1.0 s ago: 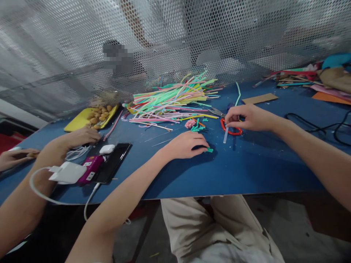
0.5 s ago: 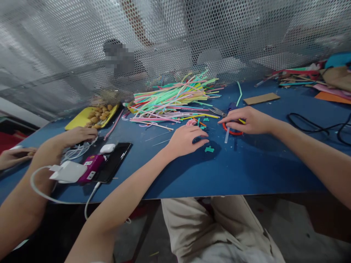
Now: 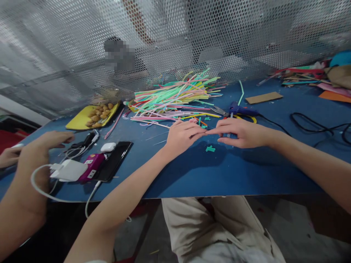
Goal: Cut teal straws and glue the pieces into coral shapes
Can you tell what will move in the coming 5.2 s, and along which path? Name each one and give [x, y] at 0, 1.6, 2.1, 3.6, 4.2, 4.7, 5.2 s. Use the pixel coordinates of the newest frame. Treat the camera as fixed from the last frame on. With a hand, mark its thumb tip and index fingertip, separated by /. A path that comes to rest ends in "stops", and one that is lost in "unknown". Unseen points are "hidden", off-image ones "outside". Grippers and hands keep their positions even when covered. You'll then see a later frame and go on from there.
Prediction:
short teal straw piece: [211, 148] hidden [211, 147] hidden hidden hidden [204, 140]
left hand: [206, 134]/[204, 132] [215, 151]/[213, 148] [212, 146]/[214, 145] [205, 129]/[207, 129] [204, 134]/[206, 133] [204, 139]/[209, 137] [201, 139]/[206, 140]

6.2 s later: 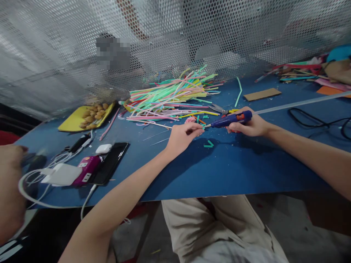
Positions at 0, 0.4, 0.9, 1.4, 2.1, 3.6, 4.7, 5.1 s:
blue hot glue gun: [232, 120] [233, 119] [233, 119] [232, 119] [234, 112] [230, 106] stops
teal straw coral branch: hidden hidden hidden hidden hidden [205, 126] [214, 133] [214, 135]
short teal straw piece: [202, 128] [203, 128] [202, 128] [203, 128] [203, 127] [219, 115] [224, 132] [222, 136]
left hand: [203, 131]/[202, 131] [203, 131]/[201, 131] [203, 131]/[201, 131] [203, 131]/[201, 130] [204, 129]/[201, 129] [195, 129]/[194, 129] [197, 133]/[200, 132] [197, 133]/[202, 132]
right hand: [228, 129]/[230, 131] [228, 130]/[232, 131] [228, 129]/[235, 131] [227, 127]/[235, 130] [242, 114]/[235, 105] [225, 118]/[225, 119] [229, 133]/[232, 133] [226, 134]/[234, 138]

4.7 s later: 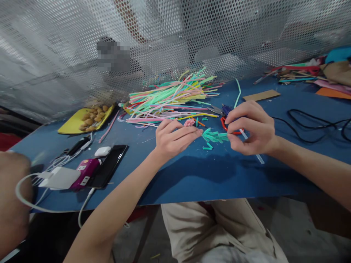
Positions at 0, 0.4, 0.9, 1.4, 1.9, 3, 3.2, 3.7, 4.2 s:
teal straw coral branch: [213, 136] [213, 138] [213, 141] [214, 141] [212, 141] [212, 134] [212, 135] [211, 135] [207, 122]
short teal straw piece: [223, 134] [221, 139] [218, 140] [217, 142] hidden hidden hidden hidden hidden
left hand: [196, 136]/[198, 135] [196, 136]/[201, 135] [197, 138]/[204, 139] [199, 137]/[203, 139] [197, 138]/[204, 140] [198, 134]/[198, 134] [197, 134]/[199, 134] [196, 134]/[197, 133] [195, 127]/[195, 128]
right hand: [227, 136]/[231, 136] [225, 137]/[233, 141] [223, 138]/[230, 144] [221, 137]/[228, 143] [221, 136]/[225, 141] [219, 129]/[215, 126] [218, 131]/[216, 128] [219, 129]/[220, 129] [225, 121]/[224, 122]

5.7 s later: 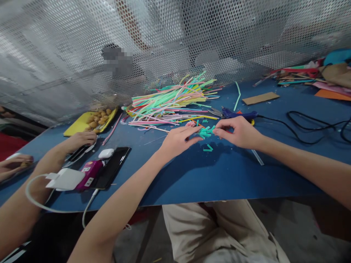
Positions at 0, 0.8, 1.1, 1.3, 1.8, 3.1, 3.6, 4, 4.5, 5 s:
blue hot glue gun: [236, 115] [236, 115] [236, 115] [236, 115] [236, 115] [232, 116] [234, 117] [233, 108] [231, 118] [233, 117]
teal straw coral branch: [206, 132] [208, 129] [208, 130] [208, 131] [208, 130] [198, 135] stops
short teal straw piece: [207, 150] [207, 150] [207, 150] [207, 150] [207, 150] [207, 150] [208, 152] [198, 127] stops
left hand: [201, 139]/[201, 129] [201, 137]/[200, 133] [203, 137]/[203, 134] [204, 138]/[204, 134] [202, 136]/[201, 134] [195, 136]/[193, 135] [207, 151]/[205, 151] [198, 131]/[199, 125] [199, 131]/[199, 130] [198, 131]/[199, 129]
right hand: [215, 132]/[217, 135] [215, 133]/[219, 127] [214, 138]/[211, 134] [214, 138]/[209, 135] [216, 134]/[215, 135] [239, 119]/[228, 110] [238, 122]/[235, 116] [230, 117]/[229, 111] [228, 126]/[238, 133] [230, 125]/[239, 131]

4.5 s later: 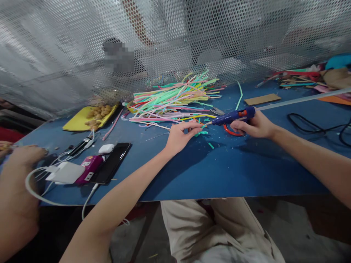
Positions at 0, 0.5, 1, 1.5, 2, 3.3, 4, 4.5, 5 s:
blue hot glue gun: [235, 117] [236, 116] [235, 116] [233, 109] [238, 117] stops
short teal straw piece: [203, 126] [204, 126] [203, 126] [199, 121] [204, 121] [217, 129] [215, 140] [212, 155] [213, 152]
left hand: [201, 129]/[201, 128] [200, 129]/[201, 127] [201, 129]/[201, 127] [197, 125]/[192, 122] [202, 127]/[193, 125] [189, 134]/[191, 131] [191, 124]/[192, 122] [202, 135]/[206, 134] [205, 137]/[204, 136]
right hand: [231, 125]/[240, 132] [233, 124]/[241, 131] [231, 125]/[240, 131] [237, 117]/[235, 109] [223, 125]/[217, 126] [223, 129]/[217, 130] [220, 140]/[209, 119] [217, 155]/[200, 133] [218, 153]/[203, 139]

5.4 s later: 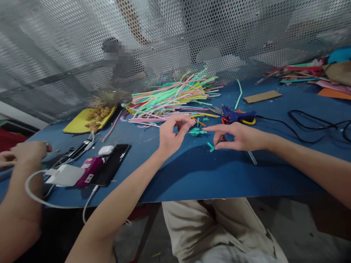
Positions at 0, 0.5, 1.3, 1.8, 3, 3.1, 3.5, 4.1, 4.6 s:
short teal straw piece: [212, 149] [213, 158] [214, 158] [214, 160] [215, 150] [215, 152] [214, 155] [214, 149] [213, 138]
left hand: [192, 124]/[190, 122] [200, 135]/[204, 132] [196, 128]/[196, 128] [200, 135]/[200, 132] [198, 130]/[199, 128] [200, 133]/[201, 130] [200, 133]/[200, 133] [189, 125]/[189, 132] [205, 145]/[203, 144]
right hand: [218, 149]/[202, 130] [217, 158]/[199, 133] [218, 158]/[198, 131] [218, 159]/[199, 133] [220, 150]/[203, 129] [220, 152]/[202, 131] [218, 155]/[200, 135] [220, 150]/[203, 125] [218, 138]/[207, 124]

